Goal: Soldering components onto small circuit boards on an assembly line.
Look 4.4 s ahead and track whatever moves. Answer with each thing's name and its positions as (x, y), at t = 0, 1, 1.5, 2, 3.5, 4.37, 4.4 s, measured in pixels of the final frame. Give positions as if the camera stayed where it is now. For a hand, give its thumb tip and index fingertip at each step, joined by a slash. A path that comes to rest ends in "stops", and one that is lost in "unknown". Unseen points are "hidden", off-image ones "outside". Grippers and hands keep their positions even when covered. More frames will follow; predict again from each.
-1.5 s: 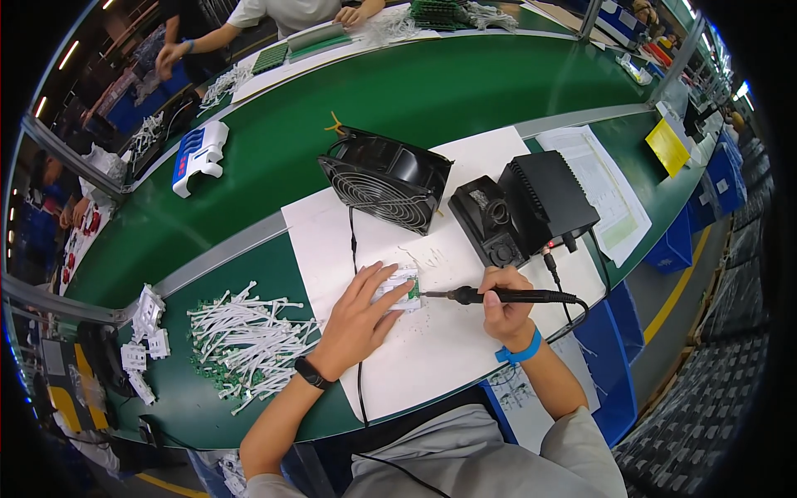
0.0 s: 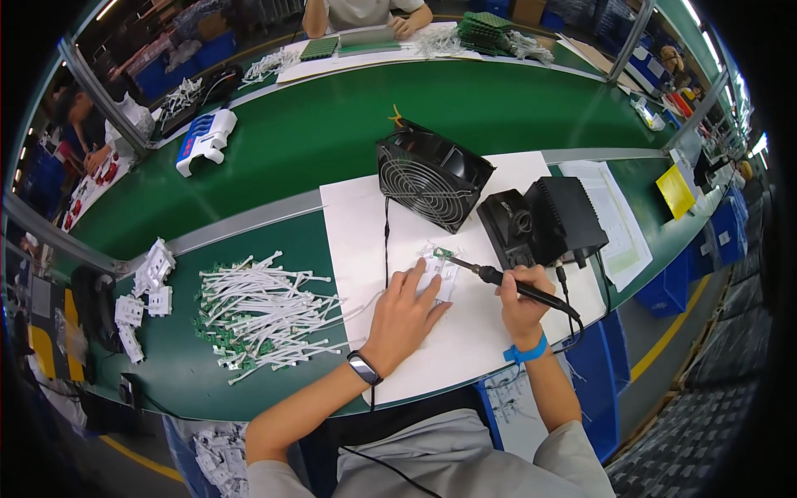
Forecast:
black soldering iron: (503, 279) (490, 281) (506, 278) (506, 281) (539, 228) stops
white plastic housing with circuit board: (437, 273) (436, 276) (438, 275) (438, 275) (437, 276) (326, 220) (312, 213)
left hand: (442, 306)/(435, 278) (444, 306)/(435, 279) (442, 306)/(436, 280) (440, 307)/(436, 280) (442, 307)/(436, 280) (352, 241)/(332, 221) (339, 234)/(320, 217)
right hand: (498, 275)/(507, 276) (488, 275)/(495, 278) (509, 271)/(513, 275) (508, 273)/(513, 278) (528, 220)/(534, 223) (513, 310)/(517, 290) (510, 311)/(512, 291)

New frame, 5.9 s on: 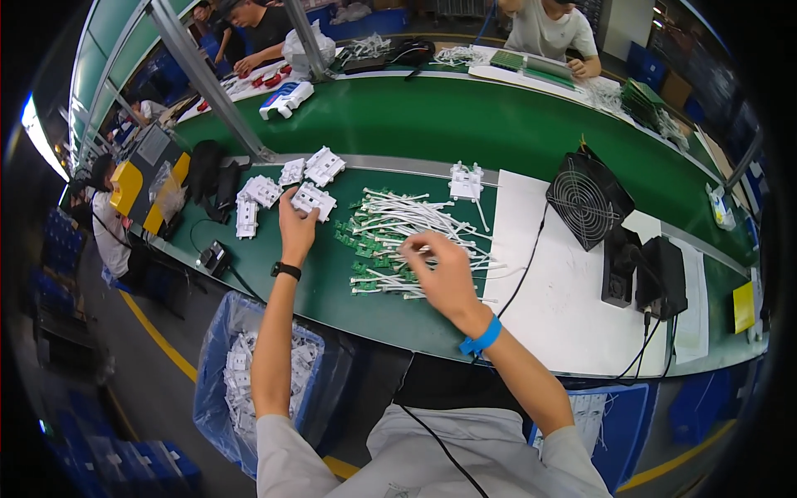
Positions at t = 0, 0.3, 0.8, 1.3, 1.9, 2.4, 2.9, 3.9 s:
white plastic housing: (313, 202) (347, 183) (436, 203) (456, 215) (465, 234) (471, 244) (455, 257) (471, 214)
small green circuit board with white cable: (421, 251) (479, 221) (494, 199) (480, 206) (486, 222) (490, 228) (470, 240) (493, 221)
left hand: (319, 209)/(298, 185) (342, 194)/(329, 174) (424, 210)/(424, 189) (447, 221)/(446, 197) (454, 241)/(460, 217) (462, 248)/(470, 226) (446, 260)/(460, 240) (484, 218)/(477, 208)
right hand: (410, 250)/(412, 244) (484, 192)/(482, 190) (504, 185)/(498, 159) (480, 209)/(483, 193) (475, 224)/(479, 210) (479, 231)/(484, 220) (477, 251)/(473, 239) (503, 239)/(501, 228)

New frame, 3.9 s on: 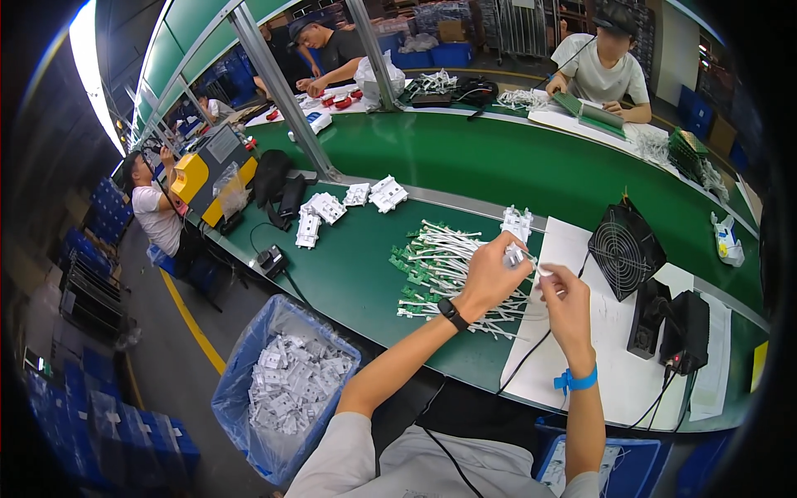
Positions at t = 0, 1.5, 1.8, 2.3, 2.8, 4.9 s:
black soldering iron: (670, 316) (669, 314) (670, 308) (673, 327) (672, 368) (639, 338)
white plastic housing: (514, 255) (584, 329) (587, 329) (587, 330) (591, 330) hidden
small green circuit board with white cable: (533, 264) (595, 327) (597, 327) hidden hidden hidden
left hand: (525, 260)/(520, 250) (591, 329)/(594, 309) (592, 327)/(595, 306) (590, 330)/(594, 309) (586, 334)/(599, 311) unknown
right hand: (540, 281)/(540, 271) (667, 306)/(670, 306) (670, 307)/(672, 306) (680, 325)/(682, 324) (674, 360)/(674, 360) (632, 350)/(635, 353)

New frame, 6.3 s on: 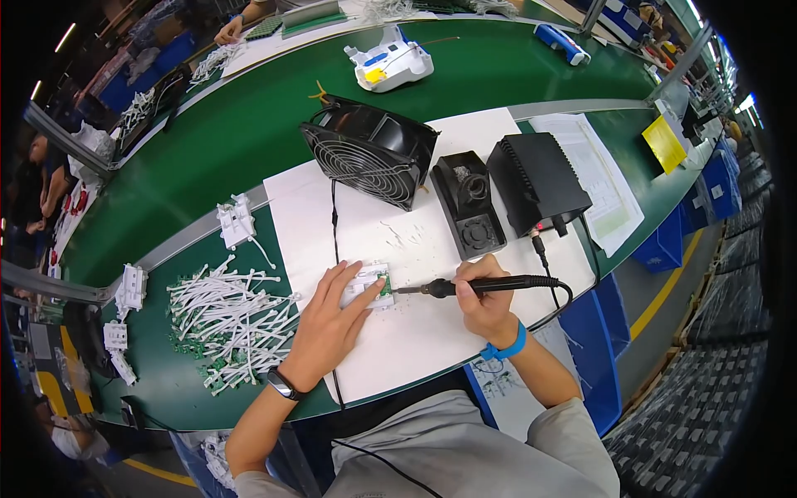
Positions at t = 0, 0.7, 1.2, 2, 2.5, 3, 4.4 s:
black soldering iron: (458, 286) (466, 280) (476, 276) (415, 280) (414, 281) (429, 279) (526, 242)
white plastic housing: (370, 286) (368, 286) (381, 273) stops
small green circuit board with white cable: (385, 285) (384, 284) (387, 249) stops
left hand: (363, 312)/(380, 284) (365, 312)/(379, 281) (397, 302)/(379, 262) (398, 302)/(380, 273) (399, 301)/(381, 273) (398, 301)/(380, 273) (390, 302)/(377, 272)
right hand: (450, 281)/(460, 281) (465, 269)/(473, 269) (485, 259)/(494, 258) (433, 263)/(447, 262) (436, 258)/(451, 262) (461, 254)/(471, 260) (560, 231)/(555, 241)

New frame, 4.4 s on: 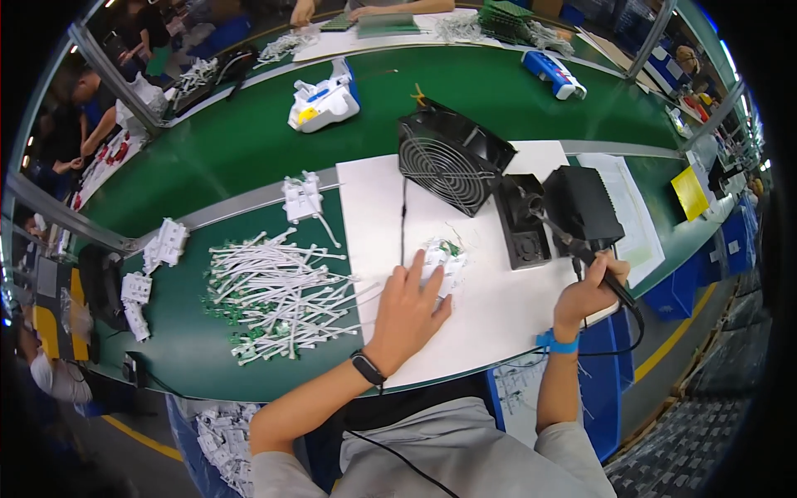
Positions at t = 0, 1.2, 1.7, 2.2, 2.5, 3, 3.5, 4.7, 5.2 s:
black soldering iron: (583, 253) (538, 208) (549, 206) stops
white plastic housing: (442, 268) (383, 245) (262, 203) (259, 213) stops
white plastic housing: (169, 240) (169, 240) (169, 240) (169, 240) (178, 238) (185, 272) (193, 281) (279, 339) (273, 261)
small green circuit board with white cable: (450, 249) (395, 216) hidden hidden hidden hidden hidden hidden hidden
small green circuit board with white cable: hidden hidden hidden hidden hidden hidden (270, 269) (303, 309) (319, 251)
left hand: (445, 298)/(439, 268) (400, 267)/(379, 237) (280, 215)/(262, 206) (194, 227)/(158, 213) (195, 243)/(170, 220) (206, 264)/(180, 250) (180, 259)/(215, 245) (270, 295)/(289, 302) (297, 245)/(286, 252)
right hand: (602, 254)/(596, 262) (541, 239)/(552, 216) (543, 263)/(551, 240) (528, 277)/(530, 254) (369, 398)/(350, 380) (289, 303)/(283, 299) (267, 260)/(268, 259) (302, 308)/(299, 295) (336, 260)/(331, 248)

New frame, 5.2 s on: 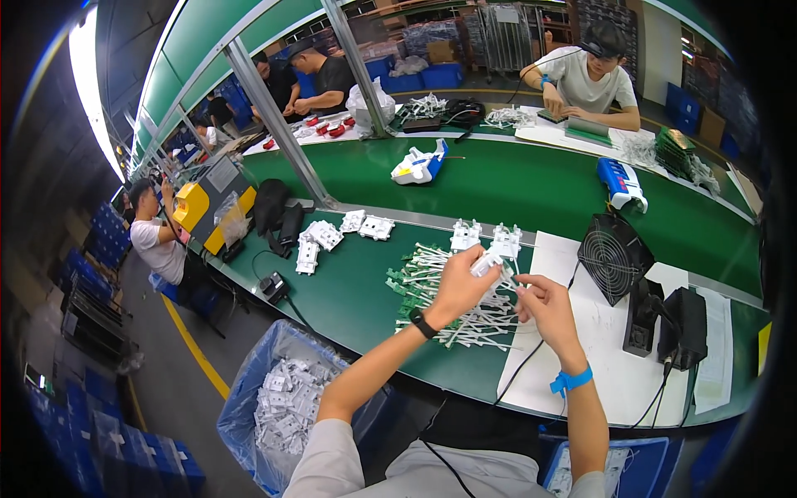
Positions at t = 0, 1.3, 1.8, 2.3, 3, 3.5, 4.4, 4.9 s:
black soldering iron: (664, 311) (671, 326) (630, 353) (622, 350) (617, 350) (624, 357) (631, 350) (622, 332)
white plastic housing: (487, 264) (584, 304) (577, 319) (577, 319) (577, 320) (577, 314) (587, 305) (582, 294)
small green circuit board with white cable: (511, 276) (587, 302) (583, 323) (583, 324) (582, 325) (580, 323) (587, 310) (589, 291)
left hand: (500, 265)/(487, 268) (583, 310)/(580, 284) (560, 338)/(580, 319) (559, 339)/(579, 326) (558, 339)/(580, 319) (554, 335)/(581, 318) (567, 328)/(586, 308) (570, 322)/(576, 297)
right hand: (521, 287)/(517, 280) (667, 322)/(672, 323) (633, 350)/(634, 353) (624, 347)/(626, 353) (619, 343)/(622, 349) (633, 349)/(630, 357) (635, 347)/(634, 351) (619, 333)/(625, 333)

